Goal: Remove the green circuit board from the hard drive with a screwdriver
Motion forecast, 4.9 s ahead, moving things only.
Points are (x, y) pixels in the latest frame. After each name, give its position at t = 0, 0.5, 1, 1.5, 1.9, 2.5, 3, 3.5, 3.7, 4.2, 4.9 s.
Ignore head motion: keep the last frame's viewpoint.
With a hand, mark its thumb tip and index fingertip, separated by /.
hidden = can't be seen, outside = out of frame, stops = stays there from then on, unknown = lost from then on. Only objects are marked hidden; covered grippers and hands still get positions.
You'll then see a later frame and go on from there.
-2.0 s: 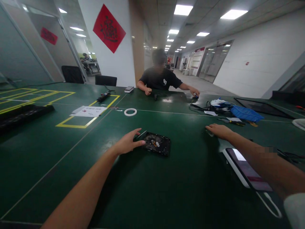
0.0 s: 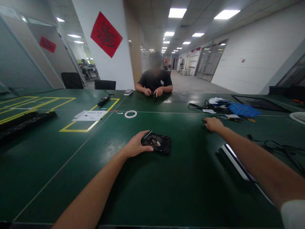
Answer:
green circuit board: (204, 122) (187, 129) (192, 131) (180, 134) (181, 134) (199, 132) (194, 133) (169, 134) (169, 137) (164, 142) (158, 147)
small dark-handled screwdriver: (146, 137) (147, 137) (149, 143) (146, 141) (146, 141) (149, 142) (136, 136) (145, 138) (143, 139) (144, 139) (146, 140)
left hand: (152, 149)/(150, 130) (152, 154)/(153, 132) (152, 160)/(153, 135) (148, 158)/(149, 134) (149, 158)/(149, 134) (153, 158)/(153, 133) (143, 139)/(142, 136) (149, 143)/(148, 144) (149, 140)/(148, 140) (150, 141)/(149, 142) (152, 141)/(150, 145)
right hand: (206, 125)/(206, 123) (190, 130)/(190, 128) (195, 132)/(193, 131) (181, 132)/(182, 133) (180, 134)/(182, 134) (199, 133)/(199, 132) (195, 135)/(195, 135) (173, 137)/(173, 140) (170, 141)/(171, 144) (169, 143)/(167, 137) (160, 154)/(158, 143)

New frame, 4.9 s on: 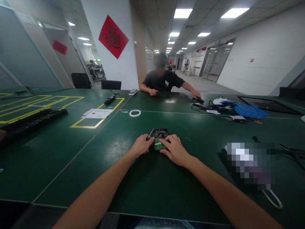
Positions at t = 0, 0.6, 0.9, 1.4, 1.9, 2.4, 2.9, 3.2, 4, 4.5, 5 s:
tiny silver screw: hidden hidden hidden hidden hidden hidden hidden hidden (189, 139) (191, 136) (173, 141)
right hand: (162, 150)/(160, 140) (162, 151)/(160, 143) (163, 152)/(159, 144) (162, 151)/(159, 143) (164, 152)/(159, 145) (169, 150)/(168, 141) (169, 148)/(168, 144) (193, 133)/(192, 130) (190, 137)/(189, 137) (191, 136)/(191, 138) (174, 140)/(174, 141)

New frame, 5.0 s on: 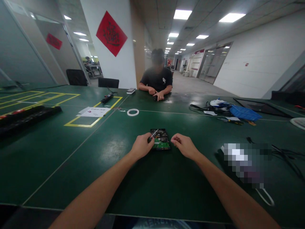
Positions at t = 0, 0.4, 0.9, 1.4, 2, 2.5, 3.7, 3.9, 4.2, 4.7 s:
small dark-handled screwdriver: (151, 137) (151, 139) (151, 139) (151, 139) (150, 138) (159, 135) (182, 132) (184, 132) (182, 133) (181, 131)
left hand: (153, 138)/(153, 140) (155, 139)/(155, 141) (154, 141)/(155, 140) (154, 141)/(155, 140) (154, 140)/(155, 139) (164, 138)/(165, 133) (157, 142)/(152, 130) (159, 144)/(154, 130) stops
right hand: (173, 140)/(173, 141) (171, 142)/(170, 142) (169, 143)/(170, 143) (166, 145)/(167, 144) (171, 139)/(172, 140) (163, 145)/(164, 140) (180, 135)/(182, 124) (180, 136)/(184, 123) (178, 137)/(182, 125) (179, 135)/(182, 124)

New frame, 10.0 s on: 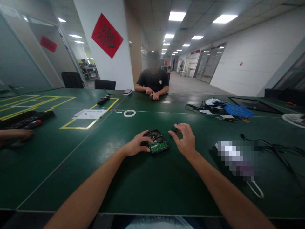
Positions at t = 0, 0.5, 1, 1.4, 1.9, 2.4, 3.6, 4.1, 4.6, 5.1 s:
small dark-handled screwdriver: (174, 131) (171, 133) (174, 131) (173, 130) (175, 131) (173, 132) (172, 131) (176, 131) (188, 128) (185, 137)
left hand: (149, 150)/(153, 143) (150, 150)/(153, 143) (149, 150)/(153, 143) (149, 151)/(153, 143) (149, 151)/(153, 143) (149, 151)/(153, 143) (148, 151)/(152, 143) (149, 150)/(153, 143) (150, 152)/(153, 135) (149, 134)/(148, 131)
right hand: (172, 132)/(174, 125) (169, 135)/(169, 128) (171, 132)/(174, 128) (172, 132)/(173, 126) (171, 132)/(174, 125) (172, 133)/(173, 125) (170, 134)/(172, 126) (171, 132)/(175, 125) (182, 126)/(185, 125) (183, 137)/(183, 138)

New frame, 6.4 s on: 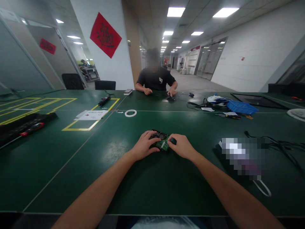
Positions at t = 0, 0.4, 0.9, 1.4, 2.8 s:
small dark-handled screwdriver: (173, 141) (174, 140) (171, 142) (178, 137) (176, 140)
left hand: (158, 150)/(161, 140) (158, 150)/(161, 139) (159, 150)/(161, 140) (159, 151)/(159, 134) (162, 155)/(159, 133)
right hand: (169, 142)/(168, 142) (170, 141)/(170, 142) (167, 143)/(168, 144) (174, 139)/(174, 140) (172, 141)/(172, 142)

